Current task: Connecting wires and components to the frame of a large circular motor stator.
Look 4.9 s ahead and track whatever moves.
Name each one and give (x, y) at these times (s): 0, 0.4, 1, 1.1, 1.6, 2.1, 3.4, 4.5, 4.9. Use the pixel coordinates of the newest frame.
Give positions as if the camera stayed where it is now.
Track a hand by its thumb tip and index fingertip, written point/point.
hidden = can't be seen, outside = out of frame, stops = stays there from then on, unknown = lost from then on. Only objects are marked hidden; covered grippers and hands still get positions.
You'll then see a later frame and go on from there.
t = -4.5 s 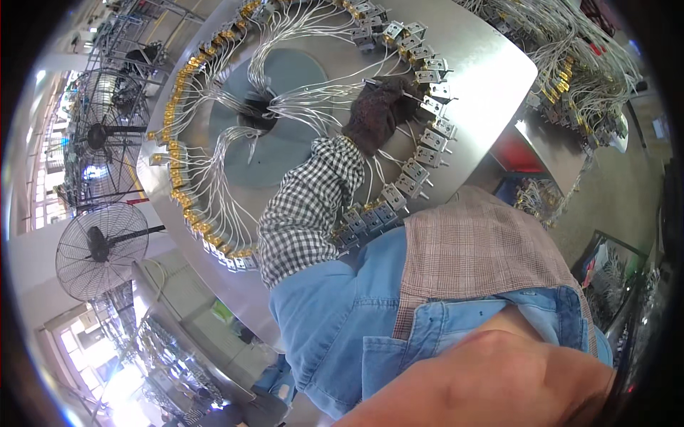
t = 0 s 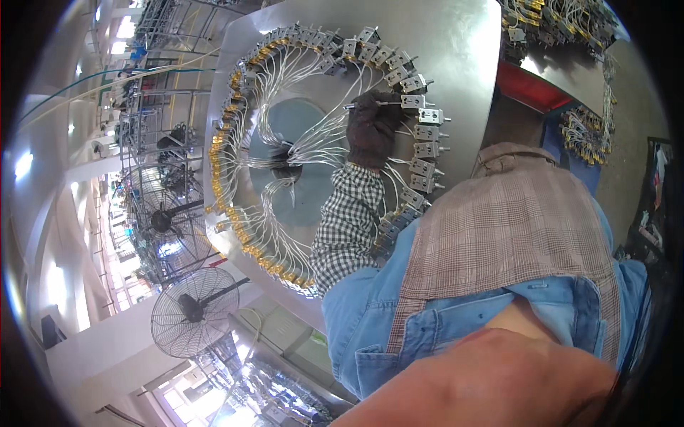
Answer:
gray-handled adjusting tool: hidden hidden hidden hidden (459, 100) (452, 111) stops

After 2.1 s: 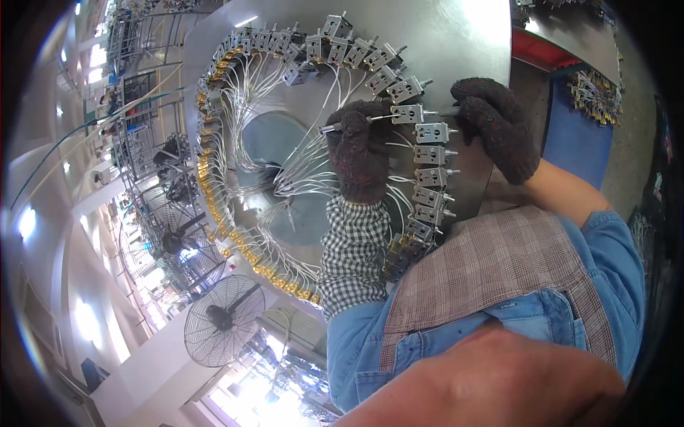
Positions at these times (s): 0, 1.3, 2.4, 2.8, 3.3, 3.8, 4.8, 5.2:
slim silver screwdriver: (354, 124) (354, 120) (353, 117) (352, 120) (352, 117) (351, 119) (372, 142) (376, 140)
gray-handled adjusting tool: (451, 112) (453, 110) (452, 110) (450, 110) (452, 110) (449, 110) (472, 133) (475, 131)
left hand: (353, 116)/(365, 105) (358, 112)/(366, 104) (353, 108)/(370, 105) (354, 110)/(367, 103) (349, 110)/(367, 102) (350, 111)/(359, 102) (377, 139)/(380, 122) (381, 135)/(387, 122)
right hand: (471, 104)/(458, 93) (474, 101)/(458, 88) (473, 101)/(456, 89) (471, 101)/(457, 92) (473, 103)/(457, 87) (470, 102)/(455, 89) (496, 128)/(480, 108) (500, 123)/(484, 107)

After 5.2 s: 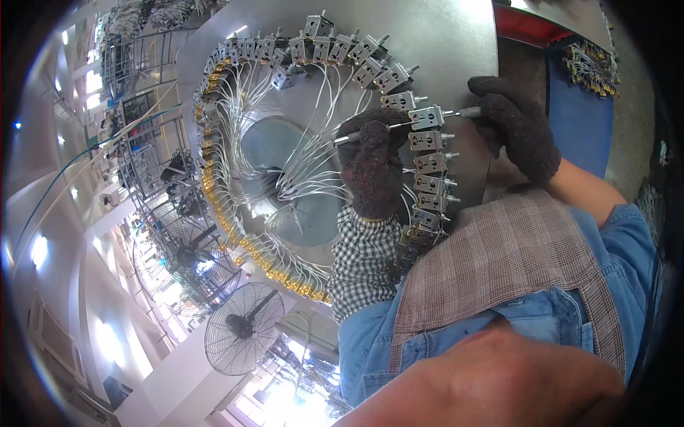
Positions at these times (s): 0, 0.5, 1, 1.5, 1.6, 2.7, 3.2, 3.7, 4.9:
slim silver screwdriver: (369, 133) (369, 133) (371, 134) (370, 134) (370, 135) (370, 135) (369, 136) (371, 136) (372, 155)
gray-handled adjusting tool: (468, 112) (466, 111) (467, 111) (466, 108) (466, 109) (466, 109) (464, 107) (467, 108) (474, 134)
left hand: (373, 127)/(378, 114) (370, 129)/(374, 115) (376, 125)/(385, 120) (376, 130)/(378, 119) (376, 131)/(377, 118) (375, 131)/(377, 118) (379, 135)/(374, 119) (386, 126)/(384, 118) (378, 148)/(387, 138)
right hand: (492, 101)/(475, 87) (492, 98)/(472, 84) (492, 98)/(473, 84) (489, 91)/(474, 75) (489, 92)/(470, 83) (489, 86)/(470, 78) (487, 90)/(468, 78) (483, 90)/(467, 90) (496, 130)/(483, 96)

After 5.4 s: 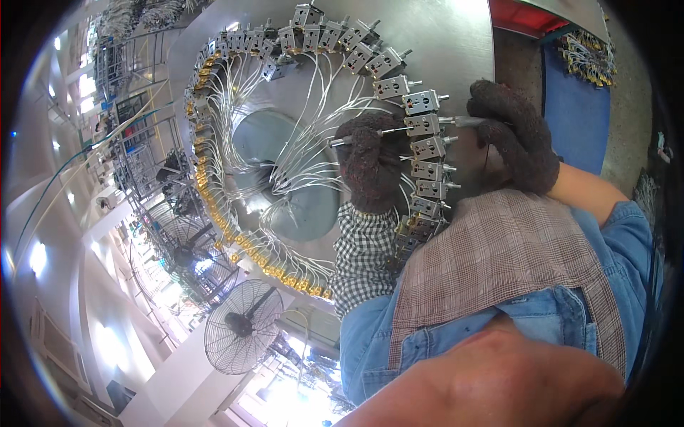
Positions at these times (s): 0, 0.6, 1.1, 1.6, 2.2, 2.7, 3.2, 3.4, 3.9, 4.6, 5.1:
slim silver screwdriver: (366, 136) (366, 136) (367, 134) (366, 135) (366, 135) (366, 134) (366, 135) (365, 135) (367, 135) (371, 161) (374, 158)
gray-handled adjusting tool: (466, 122) (464, 120) (467, 118) (465, 120) (465, 118) (466, 118) (466, 118) (465, 120) (466, 119) (476, 140) (468, 137)
left hand: (372, 130)/(379, 117) (368, 128)/(380, 117) (384, 125)/(382, 117) (370, 128)/(380, 115) (374, 130)/(383, 116) (372, 128)/(380, 117) (370, 131)/(373, 117) (369, 131)/(375, 118) (377, 129)/(383, 115) (374, 154)/(383, 149) (400, 151)/(398, 149)
right hand: (494, 121)/(483, 87) (492, 122)/(481, 92) (487, 125)/(476, 97) (487, 123)/(474, 95) (489, 124)/(480, 95) (488, 124)/(478, 94) (489, 112)/(473, 90) (490, 116)/(474, 90) (491, 121)/(478, 83) (503, 145)/(490, 115) (486, 142)/(474, 115)

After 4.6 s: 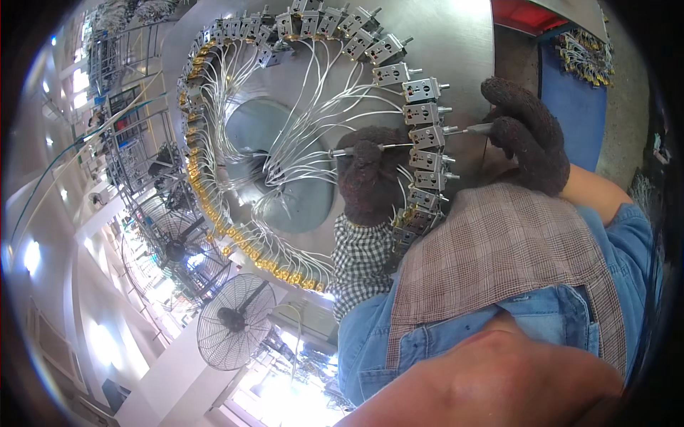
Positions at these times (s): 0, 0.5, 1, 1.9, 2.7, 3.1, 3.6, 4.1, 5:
slim silver screwdriver: (370, 149) (372, 147) (376, 146) (378, 147) (377, 148) (377, 148) (379, 145) (378, 145) (382, 137)
left hand: (373, 142)/(381, 138) (399, 140)/(397, 139) (405, 143)/(404, 142) (374, 144)/(397, 125) (375, 144)/(401, 131) (388, 139)/(404, 131) (378, 137)/(398, 130) (382, 139)/(396, 130) (379, 130)/(396, 121)
right hand: (505, 136)/(493, 104) (487, 133)/(476, 105) (492, 134)/(480, 99) (497, 124)/(478, 93) (499, 122)/(481, 94) (500, 126)/(484, 95) (500, 126)/(484, 96) (499, 123)/(482, 89) (494, 115)/(478, 80)

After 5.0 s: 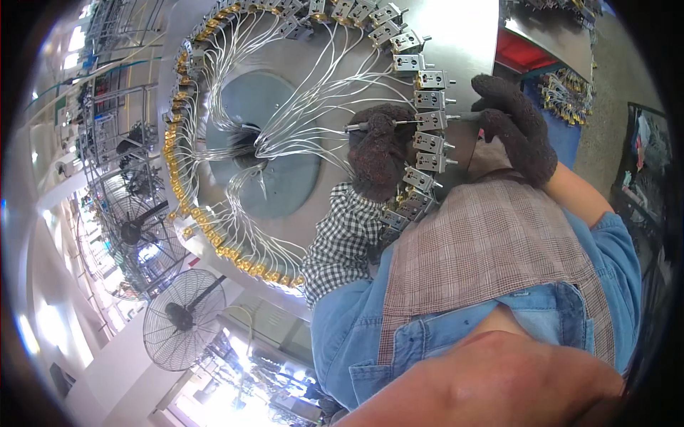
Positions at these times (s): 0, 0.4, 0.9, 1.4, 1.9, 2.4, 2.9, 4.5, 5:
slim silver screwdriver: (379, 125) (385, 126) (382, 123) (380, 121) (380, 123) (381, 124) (381, 122) (201, 155) (229, 160)
gray-handled adjusting tool: (470, 117) (472, 117) (473, 116) (471, 116) (467, 115) (469, 117) (469, 117) outside outside
ring-shaped bundle of wired metal components: (293, 135) (293, 135) (293, 135) (293, 135) (293, 135) (293, 135) (293, 135) (261, 107) (265, 118)
left hand: (379, 117)/(395, 113) (392, 118)/(404, 115) (381, 113)/(402, 111) (377, 111)/(398, 108) (383, 116)/(390, 112) (397, 123)/(393, 112) (380, 114)/(393, 112) (220, 143)/(217, 126) (243, 156)/(245, 149)
right hand: (490, 115)/(479, 85) (492, 105)/(476, 94) (493, 113)/(483, 88) (489, 120)/(482, 87) (485, 116)/(474, 95) (491, 109)/(477, 91) (492, 113)/(479, 91) outside outside

